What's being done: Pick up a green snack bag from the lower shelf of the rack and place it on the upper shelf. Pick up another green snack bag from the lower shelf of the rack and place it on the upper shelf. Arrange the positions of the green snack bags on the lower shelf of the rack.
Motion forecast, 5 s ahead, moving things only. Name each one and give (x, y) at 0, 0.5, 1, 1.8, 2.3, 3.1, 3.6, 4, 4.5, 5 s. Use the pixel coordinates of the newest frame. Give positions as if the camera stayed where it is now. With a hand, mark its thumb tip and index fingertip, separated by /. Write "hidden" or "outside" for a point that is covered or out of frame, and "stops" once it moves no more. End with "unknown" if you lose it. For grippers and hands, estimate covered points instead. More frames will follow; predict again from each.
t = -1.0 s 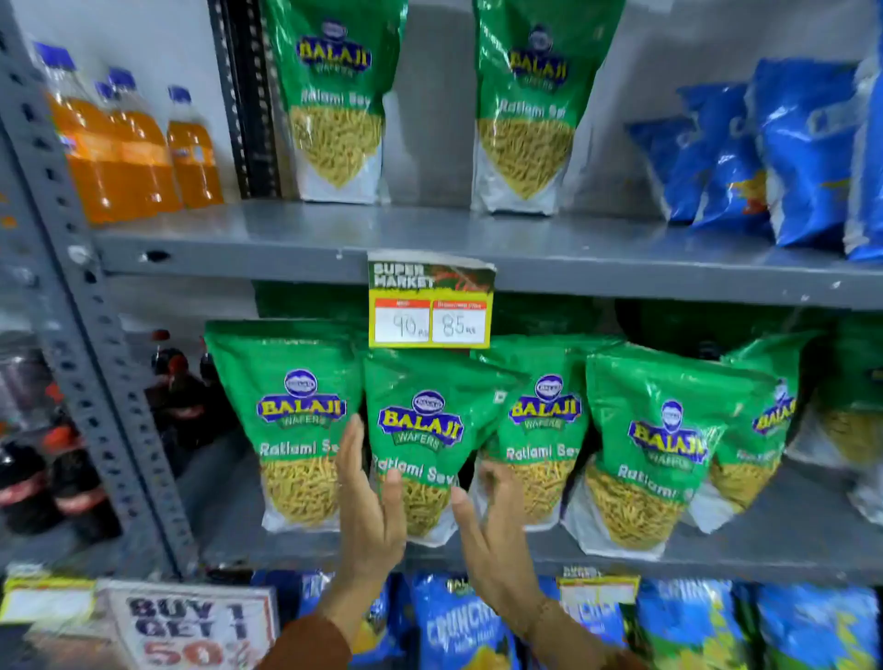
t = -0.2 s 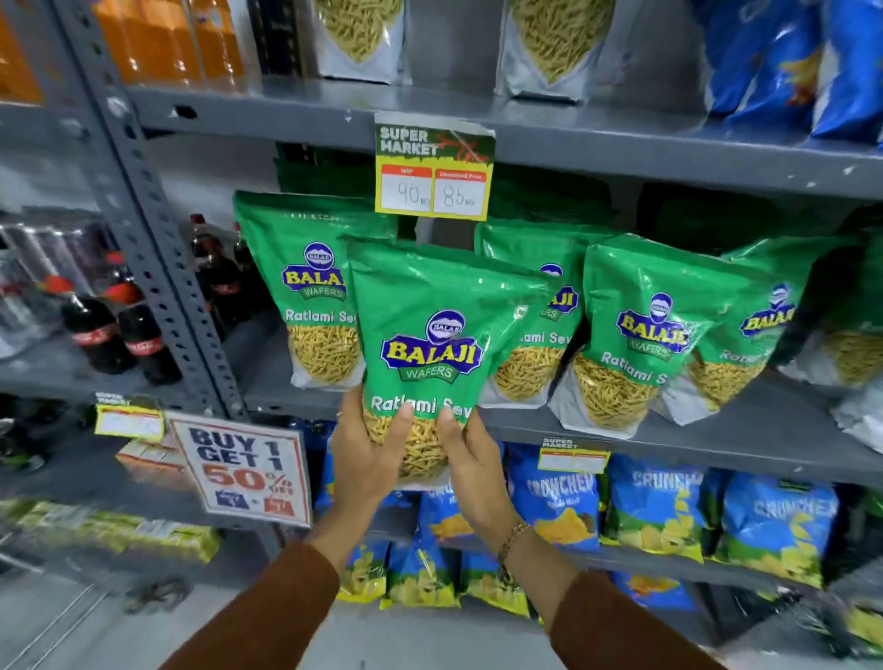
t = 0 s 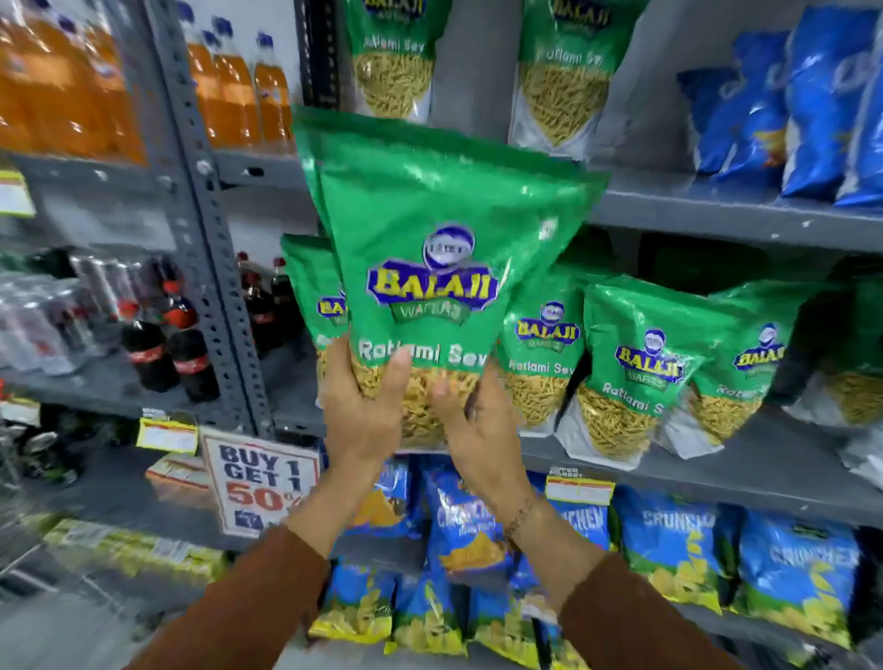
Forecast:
green Balaji Ratlami Sev bag: (430, 276) outside (378, 19) (375, 126) stops
green Balaji Ratlami Sev bag: (639, 373) (639, 373) (639, 373) (639, 373) (644, 380) outside (653, 20) (618, 150) stops
green Balaji Ratlami Sev bag: (317, 307) (317, 307) (317, 307) (317, 307) (317, 307) (317, 307) (317, 307) (317, 307) (354, 322) (349, 324)
left hand: (404, 349)/(383, 326) outside (342, 16)/(323, 35) (612, 376)/(591, 358) (629, 402)/(597, 405) outside/(613, 79) (617, 71)/(577, 78) (337, 284)/(317, 280) (323, 327)/(342, 329) (423, 369)/(413, 328)
right hand: (432, 370)/(440, 338) outside (353, 29)/(391, 46) (646, 387)/(674, 394) (663, 412)/(656, 399) outside/(730, 38) (678, 42)/(674, 69) (407, 328)/(415, 299) (353, 346)/(367, 330) (471, 372)/(517, 355)

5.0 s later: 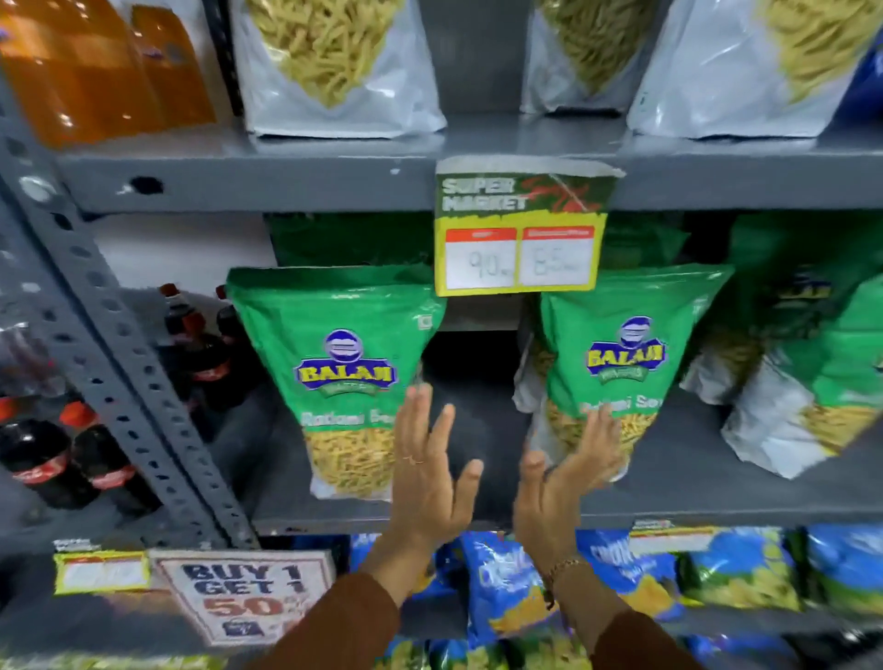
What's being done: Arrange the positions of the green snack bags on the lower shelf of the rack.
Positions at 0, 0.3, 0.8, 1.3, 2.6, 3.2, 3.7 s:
green Balaji Ratlami Sev bag: (618, 370) (612, 373) (606, 375) (601, 397) (601, 397) (601, 397) hidden
green Balaji Ratlami Sev bag: (814, 387) (814, 387) (814, 387) (814, 387) (881, 373) stops
left hand: (473, 450)/(448, 390) (577, 405)/(550, 391) (552, 414)/(562, 412) (712, 462)/(678, 415) (815, 401)/(776, 386) outside outside
right hand: (541, 439)/(595, 400) (659, 394)/(675, 370) (631, 417)/(631, 393) (775, 446)/(810, 415) outside/(853, 389) outside outside

